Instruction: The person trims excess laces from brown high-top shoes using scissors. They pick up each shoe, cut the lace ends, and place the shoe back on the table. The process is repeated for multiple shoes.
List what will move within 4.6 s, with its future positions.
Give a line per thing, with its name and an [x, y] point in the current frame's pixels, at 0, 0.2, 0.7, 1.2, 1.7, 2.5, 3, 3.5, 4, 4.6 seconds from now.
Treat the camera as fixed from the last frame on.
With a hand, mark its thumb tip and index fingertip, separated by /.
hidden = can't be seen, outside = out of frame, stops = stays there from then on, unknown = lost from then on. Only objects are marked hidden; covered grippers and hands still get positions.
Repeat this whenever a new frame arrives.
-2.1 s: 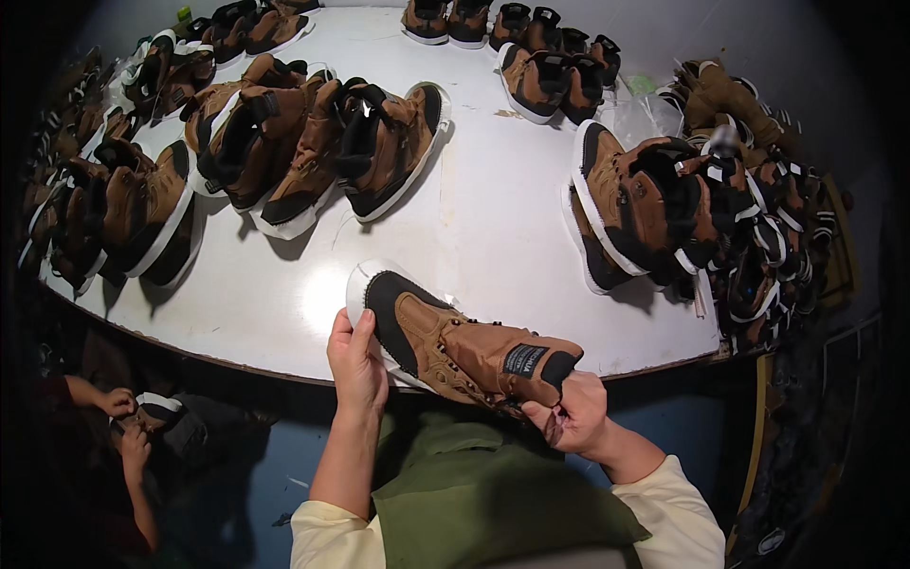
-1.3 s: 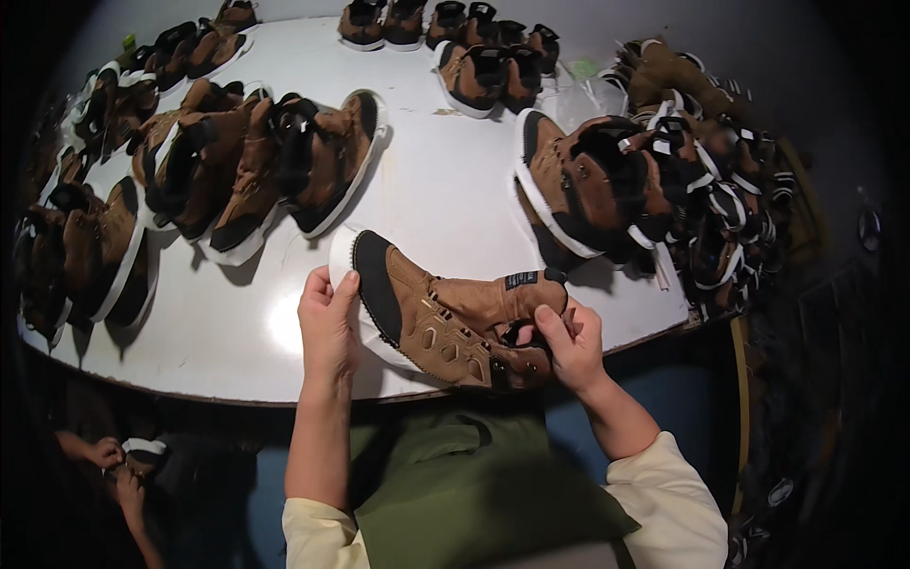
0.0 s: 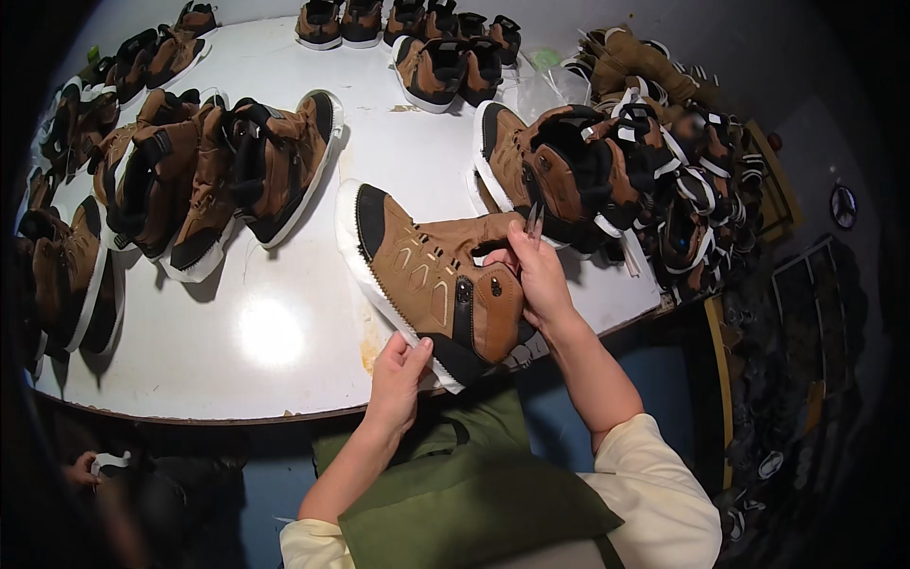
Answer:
brown high-top shoe: [438, 289] [434, 287] [429, 288] [415, 280] [433, 268] [421, 265] [413, 266] [410, 256] [407, 236] [403, 223]
pink thread snips: [535, 223] [531, 224] [528, 225] [550, 274] [538, 276] [484, 284] [490, 278] [485, 264] [447, 168] [421, 135]
left hand: [427, 338]/[431, 328] [419, 338]/[423, 322] [386, 323]/[400, 308] [355, 298]/[375, 287] [360, 268]/[391, 254] [393, 342]/[385, 332] [385, 331]/[379, 333] [327, 317]/[332, 315] [351, 337]/[376, 327] [349, 311]/[366, 307]
right hand: [512, 221]/[497, 241] [511, 225]/[488, 243] [510, 225]/[479, 246] [527, 266]/[491, 266] [489, 279]/[486, 270] [431, 284]/[449, 272] [450, 298]/[433, 257] [437, 267]/[432, 227] [412, 191]/[390, 180] [385, 158]/[367, 160]

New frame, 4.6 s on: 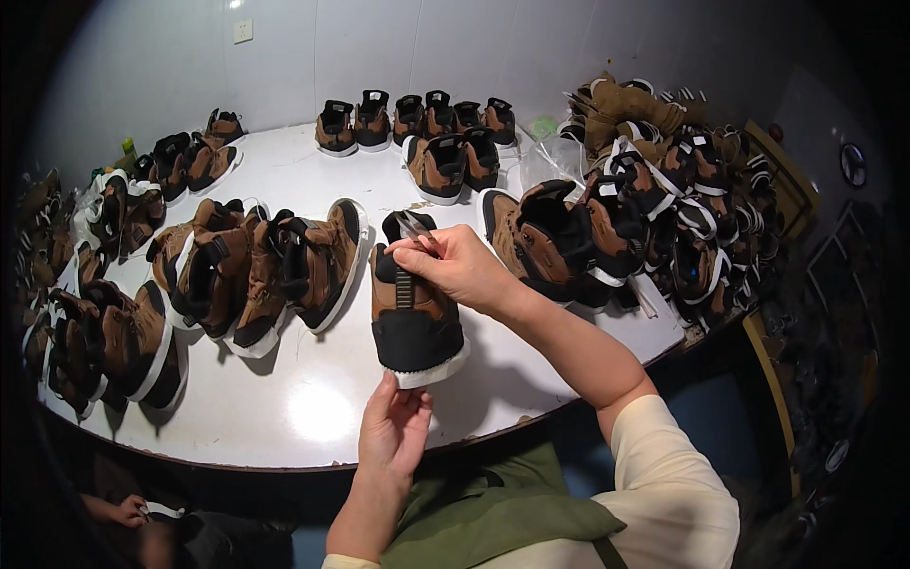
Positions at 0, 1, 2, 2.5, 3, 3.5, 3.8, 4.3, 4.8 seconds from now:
brown high-top shoe: [417, 303] [425, 317] [423, 322] [424, 322] [424, 323] [426, 321] [430, 320] [439, 321] [448, 316]
pink thread snips: [419, 236] [449, 264] [449, 277] [451, 278] [454, 279] [462, 276] [470, 273] [503, 270] [521, 253]
left hand: [383, 372]/[397, 369] [410, 367]/[404, 356] [404, 378]/[400, 379] [414, 375]/[407, 372] [411, 370]/[406, 375] [415, 377]/[409, 381] [404, 383]/[401, 387] [429, 381]/[453, 370] [446, 375]/[463, 368]
right hand: [395, 258]/[384, 259] [419, 284]/[404, 284] [422, 297]/[406, 289] [426, 299]/[409, 292] [430, 301]/[413, 293] [437, 297]/[419, 285] [444, 294]/[424, 284] [477, 276]/[451, 276] [492, 268]/[465, 267]

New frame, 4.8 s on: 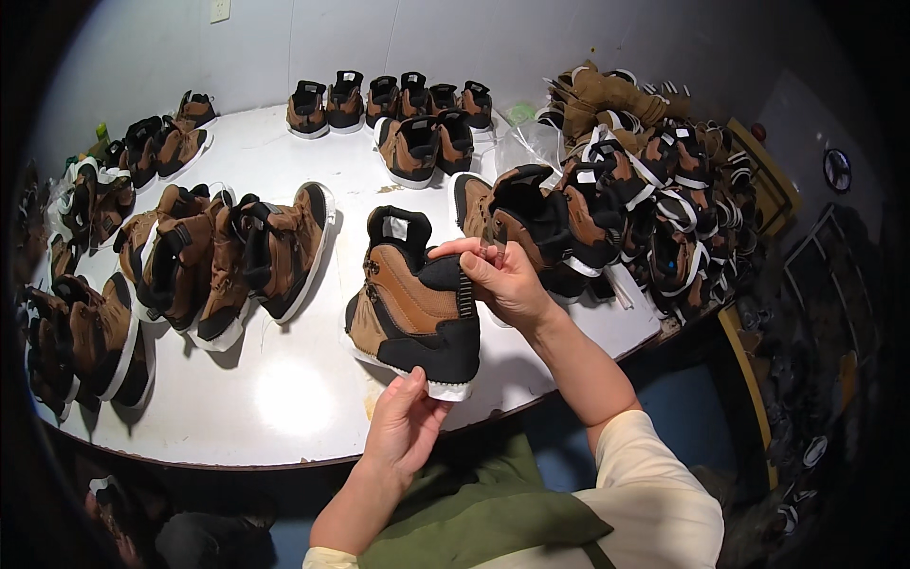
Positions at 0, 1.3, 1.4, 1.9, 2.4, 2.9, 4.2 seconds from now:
pink thread snips: [493, 242] [464, 354] [491, 353] [534, 340] stops
strip of red and white stickers: [621, 287] [621, 287] [621, 287] [621, 287] [621, 287] [624, 280] [642, 328]
left hand: [413, 370]/[430, 362] [358, 379]/[360, 370] [361, 379]/[364, 371] [359, 378]/[361, 372] [368, 383]/[366, 376] [370, 393]/[367, 385] [408, 384]/[407, 381]
right hand: [461, 257]/[433, 254] [453, 359]/[449, 344] [486, 360]/[487, 356] [535, 330]/[538, 325] [617, 290]/[620, 289] [632, 298]/[640, 292] [629, 363]/[621, 362]

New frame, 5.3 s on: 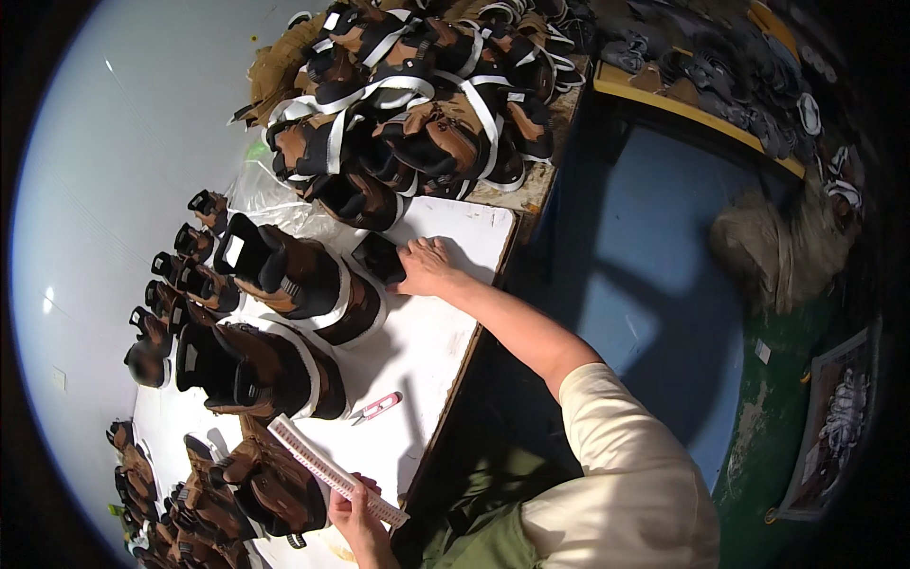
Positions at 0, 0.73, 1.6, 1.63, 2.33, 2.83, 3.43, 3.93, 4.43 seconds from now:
strip of red and white stickers: [334, 471] [347, 490] [351, 504] [351, 503] [351, 501] [365, 452] [304, 472] [292, 521] [279, 549]
black smartphone: [381, 259] [436, 245] [449, 241] stops
left hand: [358, 484]/[358, 477] [370, 503]/[376, 498] [371, 521]/[380, 521] [372, 521]/[381, 520] [374, 520]/[380, 514] [380, 489]/[371, 480] [341, 484]/[334, 469] [334, 534]/[330, 529] [331, 553]/[333, 551]
right hand: [395, 289]/[404, 252] [444, 298]/[437, 272] [405, 241]/[401, 232] [404, 241]/[401, 232] [396, 240]/[400, 233] [406, 261]/[401, 255] [362, 472]/[342, 475] [350, 528]/[339, 530] [327, 547]/[319, 546]

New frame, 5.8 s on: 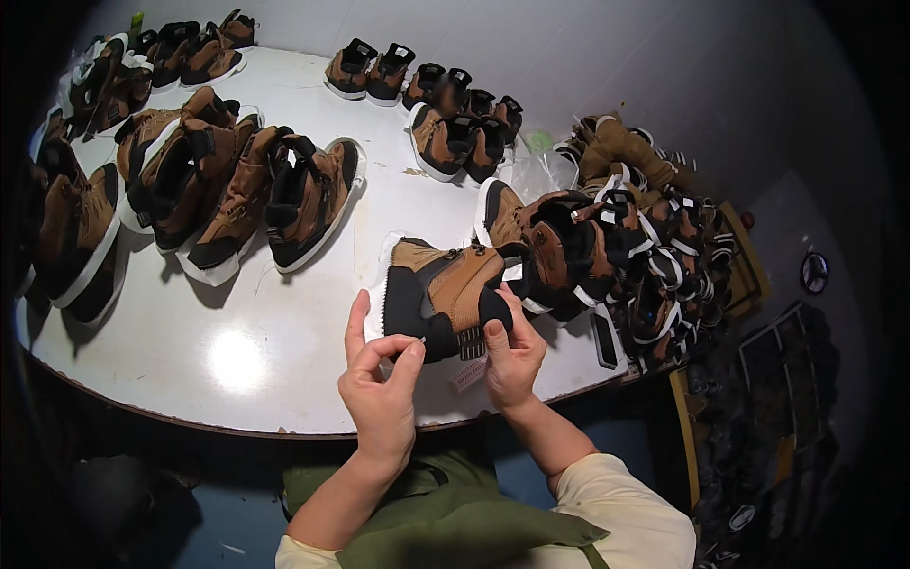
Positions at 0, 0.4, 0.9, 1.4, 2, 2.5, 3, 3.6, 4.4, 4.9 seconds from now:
brown high-top shoe: [441, 296] [439, 292] [439, 292] [441, 292] [436, 290] [433, 292] [433, 285] [432, 281] [434, 285] [392, 287]
right hand: [484, 322]/[478, 305] [485, 330]/[477, 312] [483, 334]/[476, 313] [472, 338]/[474, 317] [459, 342]/[465, 321] [465, 337]/[466, 316] [454, 341]/[463, 317] [450, 347]/[460, 323] [455, 342]/[460, 320] [430, 346]/[441, 317]

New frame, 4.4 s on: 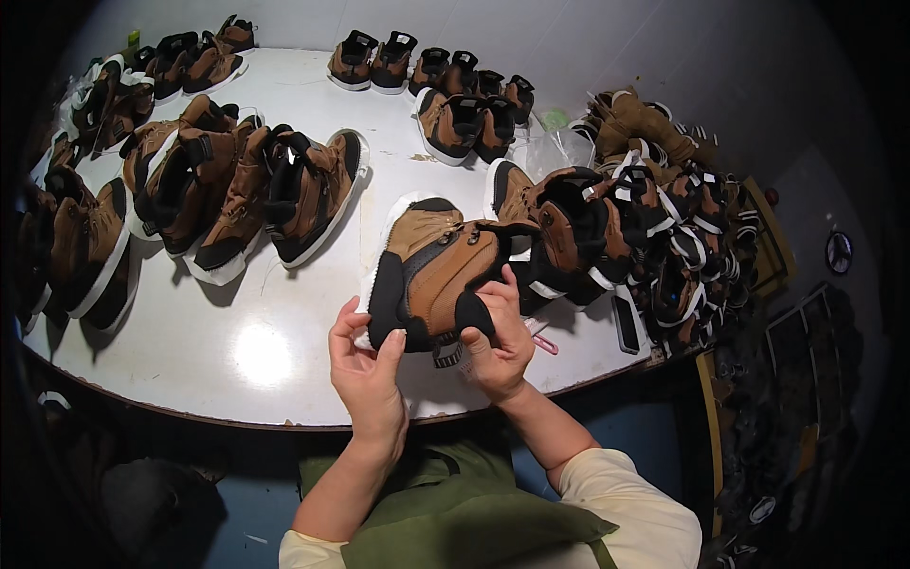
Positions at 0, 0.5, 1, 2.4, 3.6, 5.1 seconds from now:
brown high-top shoe: [438, 273] [408, 277] [553, 228] [656, 169] hidden hidden
brown high-top shoe: [314, 195] [314, 195] [314, 195] [314, 195] [365, 228] [352, 326]
left hand: [399, 335]/[369, 315] [360, 335]/[338, 314] [455, 386]/[442, 349] [386, 410]/[380, 396] [350, 304]/[348, 285] [238, 380]/[243, 348]
right hand: [453, 333]/[460, 310] [427, 337]/[440, 307] [584, 376]/[588, 354] [646, 157]/[650, 144] [358, 245]/[383, 208] [390, 280]/[385, 276]

